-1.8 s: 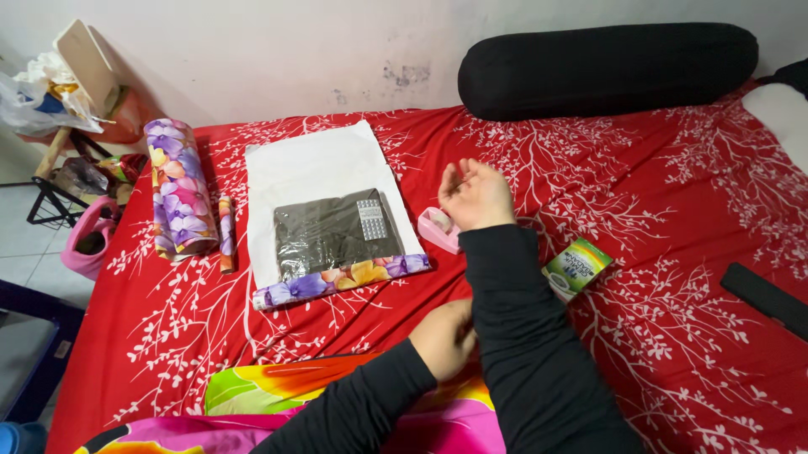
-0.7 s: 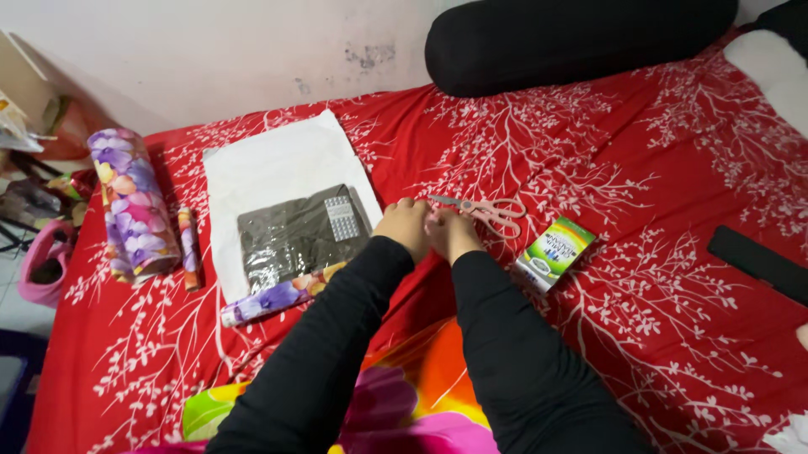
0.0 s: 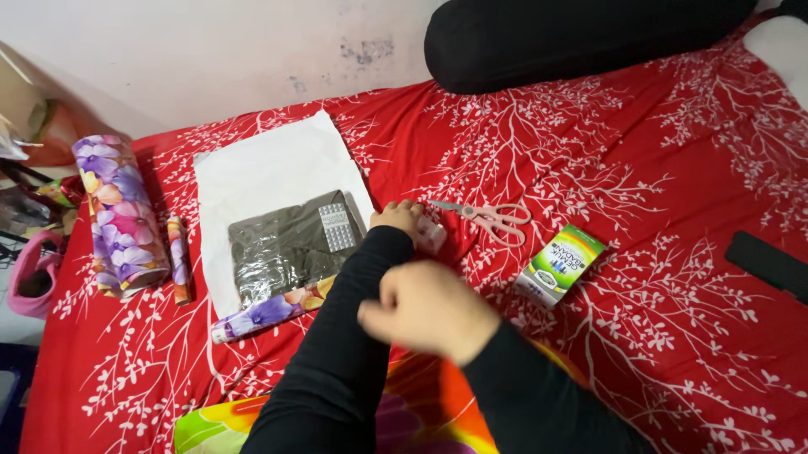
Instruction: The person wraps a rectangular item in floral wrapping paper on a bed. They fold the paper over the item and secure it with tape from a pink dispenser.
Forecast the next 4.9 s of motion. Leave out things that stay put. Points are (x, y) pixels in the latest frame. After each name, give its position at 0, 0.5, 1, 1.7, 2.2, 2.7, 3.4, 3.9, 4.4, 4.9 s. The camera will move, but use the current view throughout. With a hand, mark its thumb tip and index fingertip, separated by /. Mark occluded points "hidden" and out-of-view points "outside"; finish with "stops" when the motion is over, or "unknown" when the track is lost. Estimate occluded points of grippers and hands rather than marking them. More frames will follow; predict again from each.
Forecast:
left hand: (420, 236)/(419, 209) (423, 208)/(415, 188) (406, 199)/(402, 183) (424, 227)/(422, 221) (417, 233)/(419, 219) (418, 234)/(419, 220) (420, 237)/(420, 223) (421, 236)/(420, 222) (388, 237)/(397, 198) (258, 322)/(229, 293)
right hand: (379, 311)/(403, 310) (410, 340)/(407, 332) (424, 257)/(428, 253) (436, 228)/(439, 234) (443, 242)/(443, 241) (441, 245)/(441, 244) (441, 251)/(440, 247) (444, 254)/(444, 248) (431, 243)/(456, 205) (422, 250)/(454, 201)

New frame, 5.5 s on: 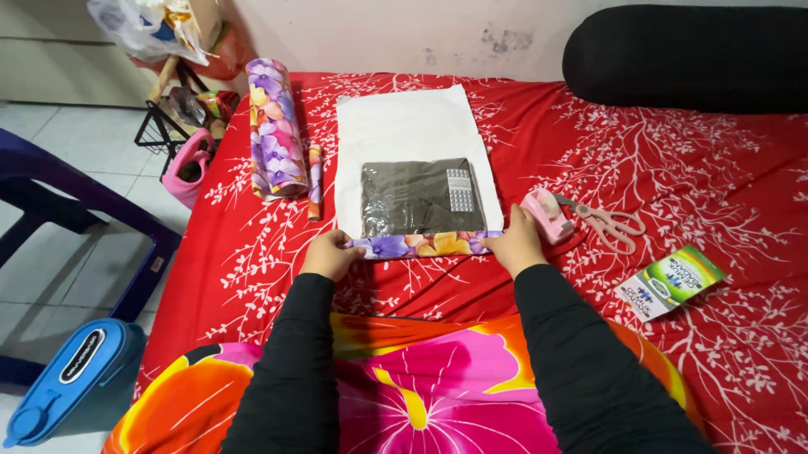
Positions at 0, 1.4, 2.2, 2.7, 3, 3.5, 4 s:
left hand: (362, 251)/(348, 247) (471, 280)/(475, 246) (471, 281)/(473, 245) (470, 279)/(474, 245) (471, 281)/(474, 249) (471, 280)/(475, 248) (471, 282)/(474, 241)
right hand: (484, 242)/(517, 207) (483, 227)/(479, 229) stops

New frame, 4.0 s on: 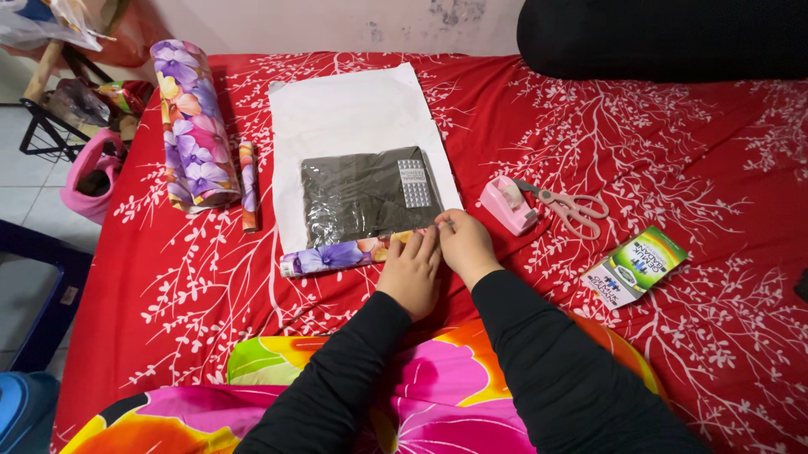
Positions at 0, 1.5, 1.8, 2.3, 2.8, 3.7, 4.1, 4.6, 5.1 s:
pink tape dispenser: (508, 206) (523, 211) (522, 211) (522, 211) (522, 213) (513, 203) stops
left hand: (436, 282)/(436, 238) (513, 205)/(516, 193) (509, 204)/(516, 189) (509, 206)/(514, 195) (510, 208)/(514, 196) (486, 249)/(489, 208) (447, 280)/(443, 235) stops
right hand: (443, 225)/(439, 224) (522, 208)/(519, 209) (528, 210)/(526, 210) (525, 221)/(525, 220) (521, 225)/(521, 220) (544, 195)/(545, 191) (506, 198)/(498, 198) (461, 220)/(454, 225) (458, 222)/(448, 224)

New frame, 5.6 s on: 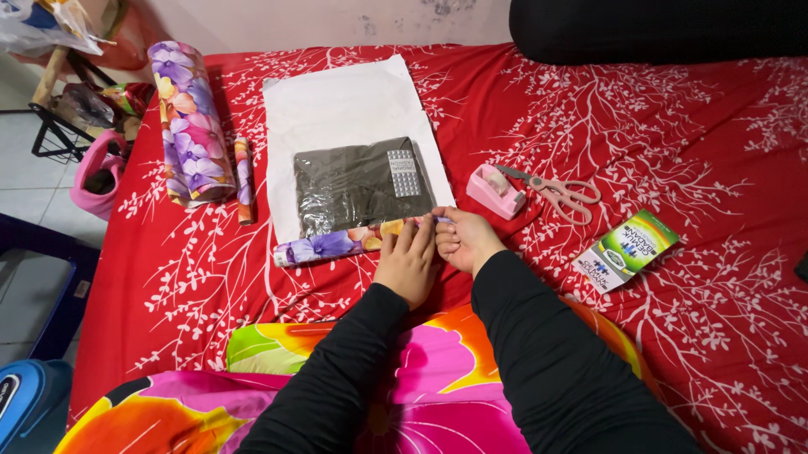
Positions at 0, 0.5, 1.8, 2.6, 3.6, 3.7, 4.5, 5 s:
left hand: (435, 266)/(432, 229) (435, 265)/(433, 234) (434, 265)/(431, 231) (435, 267)/(433, 233) (435, 268)/(433, 228) (436, 266)/(435, 218) (466, 250)/(455, 212) (455, 249)/(445, 200)
right hand: (446, 210)/(438, 214) (447, 210)/(439, 213) (446, 209)/(436, 213) (445, 211)/(435, 214) (449, 197)/(434, 208) (448, 197)/(435, 209) (485, 213)/(504, 198) (477, 209)/(503, 190)

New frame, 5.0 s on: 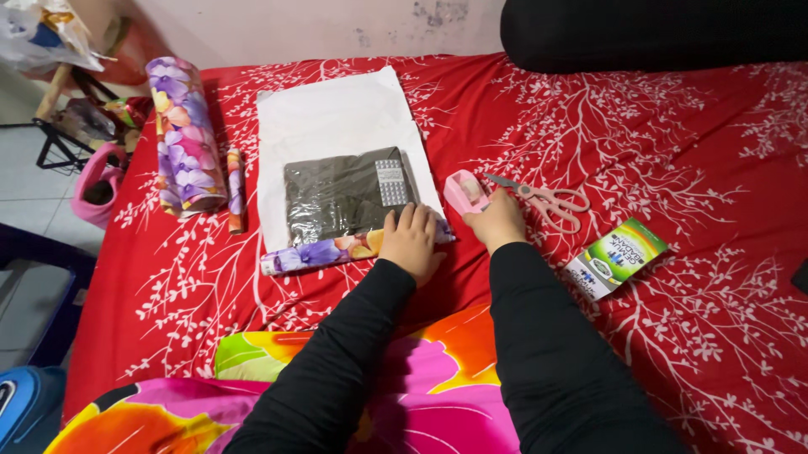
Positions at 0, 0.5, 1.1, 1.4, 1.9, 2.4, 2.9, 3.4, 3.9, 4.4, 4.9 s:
pink tape dispenser: (467, 197) (469, 197) (477, 209) (477, 206) (478, 208) (479, 213) (461, 207) (278, 258) (265, 241) (262, 245) (254, 250)
floral wrapping paper sheet with white back: (342, 166) (342, 169) (342, 169) (342, 169) (342, 169) (342, 169) (342, 169) (342, 169) (336, 173) (329, 166) (315, 180)
left hand: (443, 259)/(432, 211) (457, 224)/(462, 182) (472, 198)/(474, 190) (470, 199)/(473, 190) (472, 201)/(473, 195) (477, 206)/(479, 191) (446, 193)/(445, 180) (281, 256)/(272, 239) (248, 248)/(218, 225) (279, 277)/(223, 223) (272, 264)/(217, 221)
right hand: (465, 218)/(491, 199) (477, 200)/(484, 206) (486, 204)/(480, 206) (489, 211)/(489, 209) (489, 220)/(483, 217) (493, 217)/(487, 217) (483, 192)/(479, 193) (349, 271)/(354, 237) (340, 261)/(304, 229) (356, 249)/(319, 213) (379, 213)/(386, 201)

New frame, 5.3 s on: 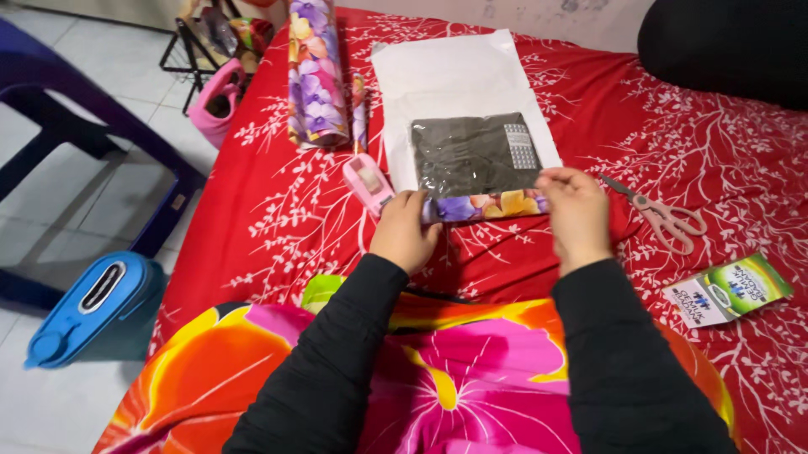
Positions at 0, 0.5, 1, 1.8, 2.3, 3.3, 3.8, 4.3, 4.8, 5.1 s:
left hand: (437, 227)/(426, 191) (462, 233)/(477, 197) (456, 233)/(472, 195) (465, 237)/(474, 189) (488, 241)/(503, 203) (486, 242)/(491, 211) (489, 239)/(498, 195) (491, 240)/(497, 197) (492, 240)/(491, 212) (490, 240)/(498, 202)
right hand: (542, 183)/(550, 168) (524, 199)/(521, 195) (575, 181)/(573, 180) (553, 190)/(560, 171) (532, 190)/(530, 181) (509, 195)/(508, 193) (510, 194)/(509, 192) (507, 194)/(508, 193) (509, 195)/(512, 194) (507, 191)/(519, 183)

